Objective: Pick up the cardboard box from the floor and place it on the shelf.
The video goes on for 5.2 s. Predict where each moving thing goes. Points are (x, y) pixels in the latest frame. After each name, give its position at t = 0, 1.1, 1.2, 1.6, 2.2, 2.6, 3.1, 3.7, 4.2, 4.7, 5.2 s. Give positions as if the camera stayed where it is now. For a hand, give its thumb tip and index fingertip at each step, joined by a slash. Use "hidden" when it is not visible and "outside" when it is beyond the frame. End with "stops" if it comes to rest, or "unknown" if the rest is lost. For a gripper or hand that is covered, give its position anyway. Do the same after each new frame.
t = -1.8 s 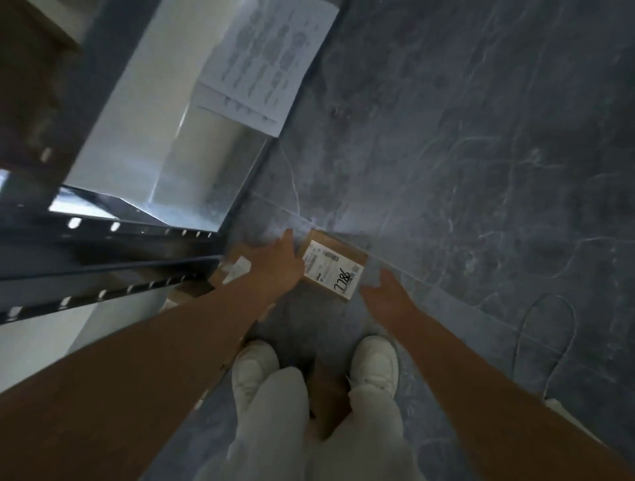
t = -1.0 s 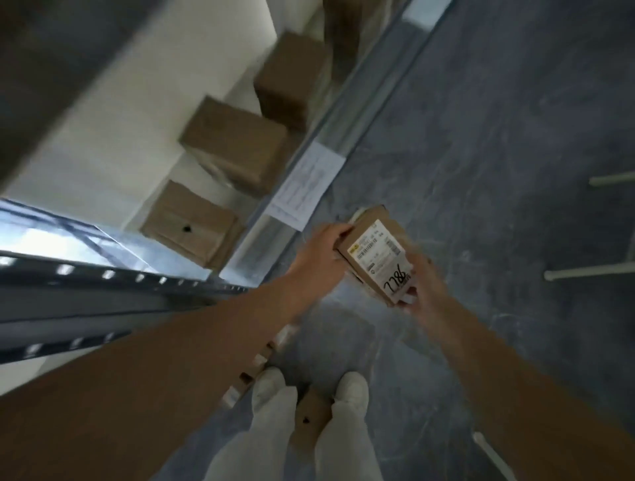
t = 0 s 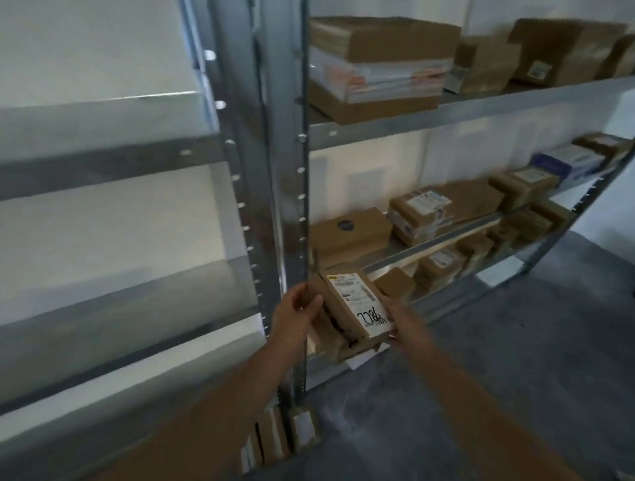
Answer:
small cardboard box with label marked 7786: (352, 309) hidden hidden hidden hidden hidden hidden hidden hidden outside outside

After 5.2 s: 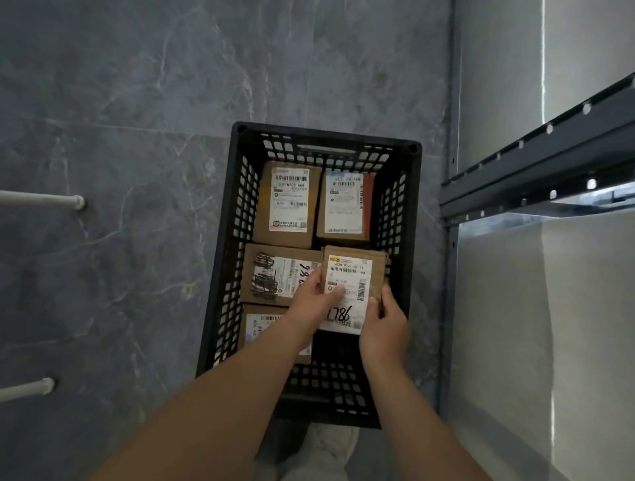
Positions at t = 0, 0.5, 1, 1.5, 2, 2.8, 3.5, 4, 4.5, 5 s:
small cardboard box with label marked 7786: (352, 290) (357, 282) (355, 282) (366, 293) (366, 293) hidden hidden hidden hidden hidden
left hand: (341, 289)/(339, 272) (337, 302)/(332, 270) (331, 298)/(332, 295) (322, 90)/(327, 113) unknown
right hand: (376, 298)/(386, 277) (358, 307)/(392, 267) (344, 331)/(350, 290) (378, 158)/(400, 77) unknown

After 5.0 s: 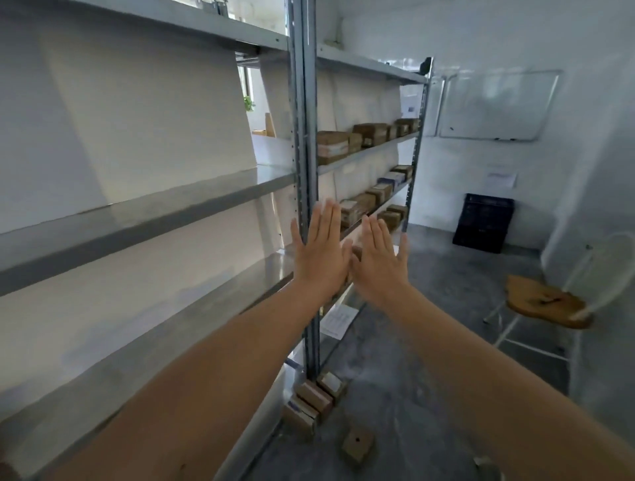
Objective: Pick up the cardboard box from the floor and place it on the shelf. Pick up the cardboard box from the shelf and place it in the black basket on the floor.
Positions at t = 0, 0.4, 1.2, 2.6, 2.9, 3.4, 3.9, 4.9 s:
brown cardboard box with a small hole and white label: (357, 443) (357, 443) (357, 443) (357, 443) (357, 443) (357, 443) (357, 441) (307, 322)
left hand: (347, 236)/(332, 202) (354, 246)/(346, 221) (370, 262)/(359, 244) (343, 308)/(331, 302) (336, 355)/(327, 357) (348, 402)/(343, 406) (342, 440)/(338, 446) (293, 335)/(296, 331)
right hand: (351, 246)/(368, 216) (365, 261)/(382, 235) (389, 269)/(400, 250) (360, 308)/(360, 297) (363, 343)/(361, 334) (368, 387)/(365, 380) (358, 421)/(360, 415) (311, 296)/(310, 309)

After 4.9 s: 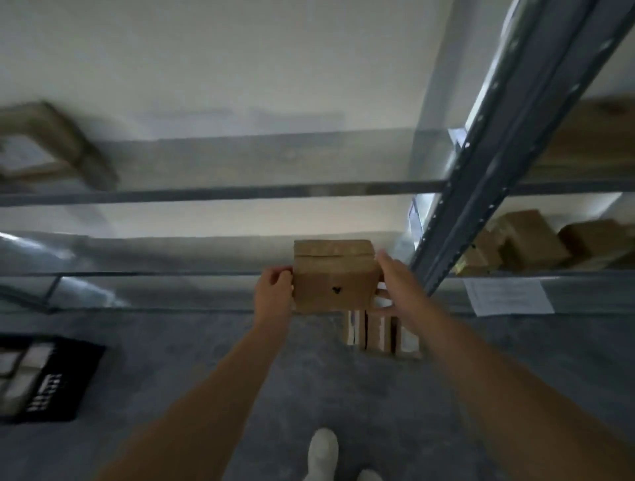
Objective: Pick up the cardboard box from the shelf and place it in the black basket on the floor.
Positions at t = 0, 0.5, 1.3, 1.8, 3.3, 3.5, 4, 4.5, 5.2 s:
brown cardboard box with a small hole and white label: (335, 276) (154, 218) outside outside outside outside outside outside outside
left hand: (288, 276)/(296, 274) (56, 252)/(84, 248) outside outside outside outside outside outside outside
right hand: (379, 249)/(369, 264) (199, 174)/(199, 170) outside outside outside outside outside outside outside

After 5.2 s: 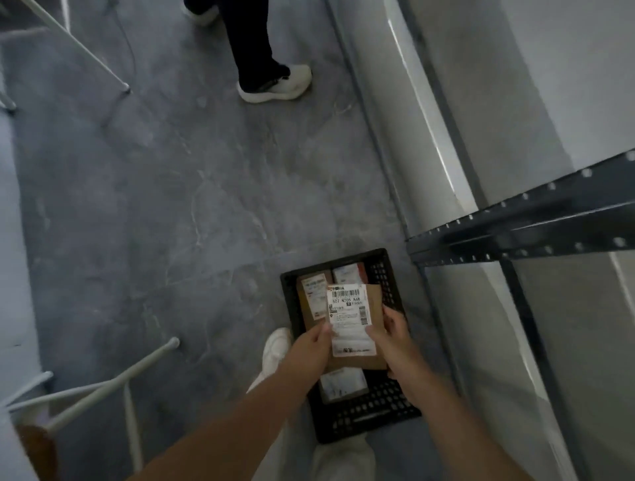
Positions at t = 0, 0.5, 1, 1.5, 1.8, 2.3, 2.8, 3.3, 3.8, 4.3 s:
brown cardboard box with a small hole and white label: (355, 325) (317, 298) (313, 296) (318, 300) (318, 300) hidden hidden hidden hidden hidden
left hand: (328, 323)/(337, 325) (310, 297)/(304, 296) (313, 313)/(304, 302) (309, 305)/(306, 296) (331, 239)/(324, 223) unknown
right hand: (368, 328)/(377, 306) (326, 296)/(333, 287) (322, 295)/(324, 284) (328, 311)/(338, 297) (366, 230)/(383, 198) unknown

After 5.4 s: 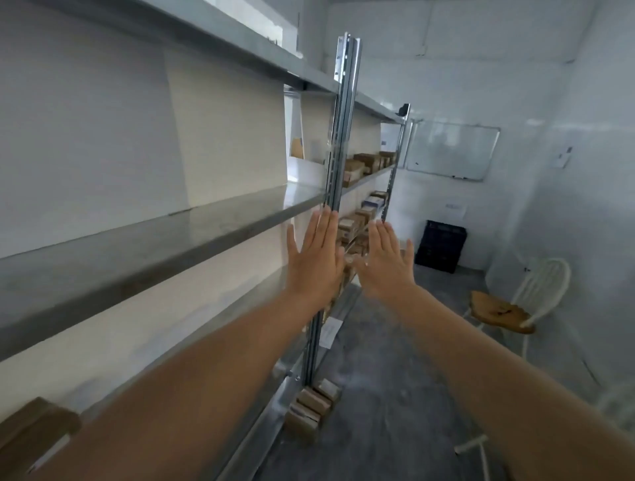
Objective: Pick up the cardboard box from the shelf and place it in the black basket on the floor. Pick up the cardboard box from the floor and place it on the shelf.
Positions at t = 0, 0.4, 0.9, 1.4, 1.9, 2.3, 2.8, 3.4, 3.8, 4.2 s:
left hand: (338, 243)/(330, 210) (322, 271)/(318, 244) (363, 284)/(358, 260) (392, 293)/(384, 275) (390, 297)/(384, 281) (367, 275)/(362, 263) (357, 279)/(352, 268) (358, 286)/(351, 280) (347, 315)/(339, 310) (331, 357)/(327, 354)
right hand: (357, 251)/(374, 219) (336, 291)/(352, 265) (373, 292)/(384, 272) (404, 305)/(412, 290) (391, 303)/(395, 296) (378, 286)/(384, 276) (370, 281)/(375, 273) (366, 288)/(368, 282) (361, 320)/(361, 314) (353, 363)/(356, 361)

